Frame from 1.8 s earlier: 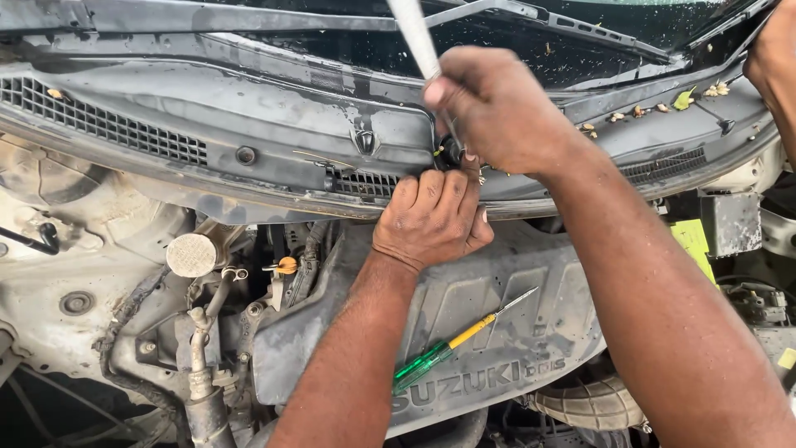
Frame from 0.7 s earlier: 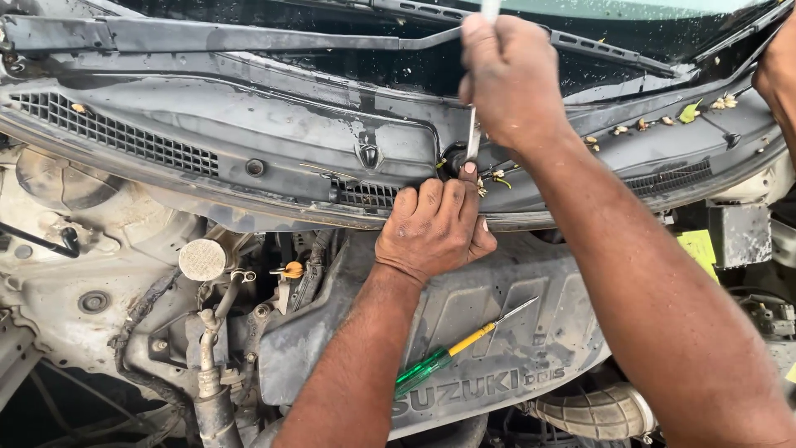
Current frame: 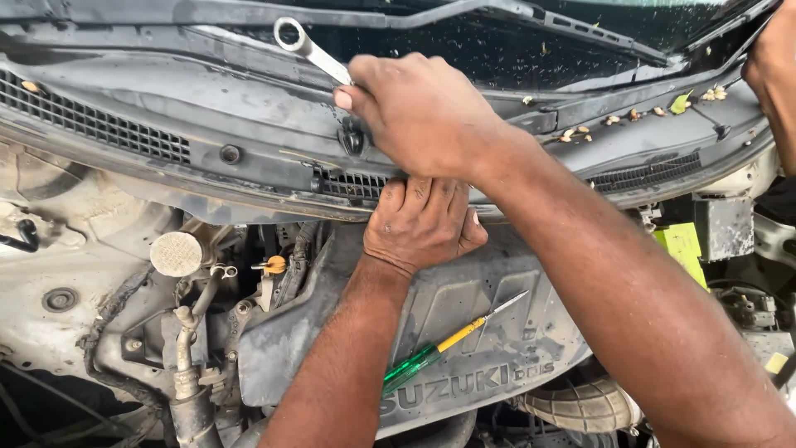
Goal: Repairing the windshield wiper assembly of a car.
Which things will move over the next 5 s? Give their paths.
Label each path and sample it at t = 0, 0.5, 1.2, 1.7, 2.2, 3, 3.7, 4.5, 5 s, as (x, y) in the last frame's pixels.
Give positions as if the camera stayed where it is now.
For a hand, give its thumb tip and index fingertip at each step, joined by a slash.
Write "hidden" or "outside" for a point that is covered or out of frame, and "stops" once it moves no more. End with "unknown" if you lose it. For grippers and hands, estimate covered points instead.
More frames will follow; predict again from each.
silver combination wrench: (367, 97) (416, 64) (418, 73) (353, 73) (369, 104) (438, 77) (415, 81) (370, 105) (371, 101)
left hand: (473, 208)/(450, 181) (464, 211)/(443, 176) (451, 209)/(435, 152) (455, 196)/(432, 164) (451, 217)/(431, 170) (461, 218)/(448, 160) (465, 223)/(448, 167) (475, 222)/(447, 201) (460, 218)/(445, 171)
right hand: (343, 94)/(371, 101) (388, 21)/(402, 64) (387, 5)/(402, 69) (303, 52)/(352, 79) (303, 49)/(318, 25) outside/(430, 9) (397, 72)/(401, 35) (323, 107)/(315, 33) (296, 43)/(316, 30)

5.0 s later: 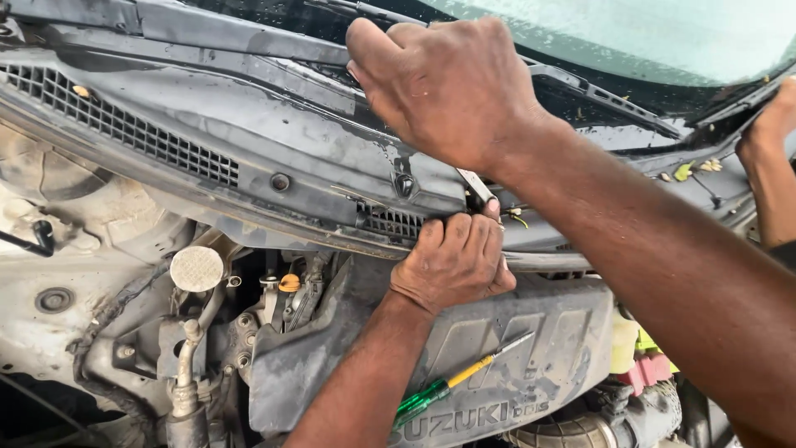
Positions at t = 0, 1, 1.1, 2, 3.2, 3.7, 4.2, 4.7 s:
silver combination wrench: (429, 134) (458, 104) (467, 106) hidden (580, 320) stops
left hand: (495, 251)/(484, 203) (484, 247)/(470, 199) (480, 246)/(469, 196) (486, 244)/(479, 200) (482, 191)/(477, 188) (475, 185)/(464, 177) (458, 185)/(442, 171) (456, 189)/(445, 173)
right hand: (362, 71)/(385, 61) (424, 10)/(446, 30) (439, 9)/(463, 41) unknown

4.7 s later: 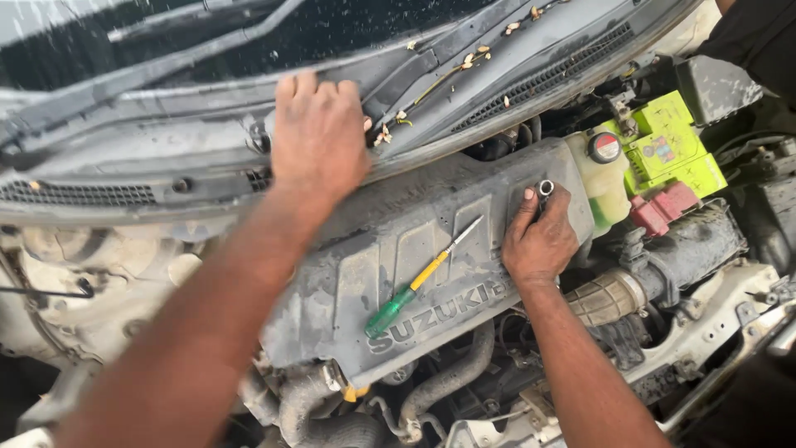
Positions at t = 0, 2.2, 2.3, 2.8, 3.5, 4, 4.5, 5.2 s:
silver combination wrench: (542, 207) outside outside outside outside outside outside outside
left hand: (357, 121)/(340, 110) outside outside outside outside outside outside outside
right hand: (530, 190)/(546, 183) outside outside outside outside outside outside outside

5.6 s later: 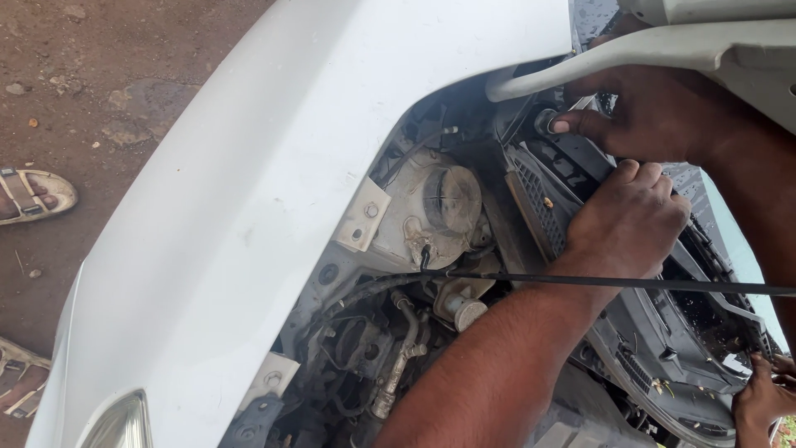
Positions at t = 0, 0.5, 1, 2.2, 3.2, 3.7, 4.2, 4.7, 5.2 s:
silver combination wrench: (591, 100) (591, 88) (588, 97) (582, 84) outside outside outside outside outside
wiper arm nut: (550, 123) (551, 124) (551, 123) (553, 114) (576, 153) (595, 184) (595, 184) hidden hidden
left hand: (656, 237)/(663, 215) (658, 241)/(665, 217) (663, 232)/(661, 220) (663, 247)/(670, 210) (670, 256)/(658, 222) (584, 316)/(578, 311) (544, 222)/(528, 212) (501, 104)/(496, 102) (484, 58)/(479, 59)
right hand: (556, 133)/(580, 99) (581, 124)/(580, 103) (560, 124)/(587, 83) (557, 120)/(589, 84) (507, 429)/outside (485, 425)/(492, 433) (476, 424)/(483, 433) (478, 431)/(479, 442) (488, 434)/(485, 447)

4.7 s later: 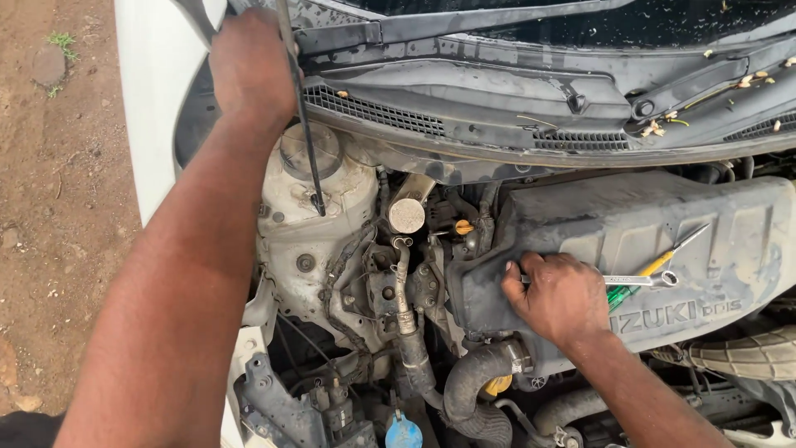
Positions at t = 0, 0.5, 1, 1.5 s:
left hand: (286, 45)/(284, 47) (267, 31)/(268, 35) (256, 33)/(253, 33) (268, 76)/(273, 68)

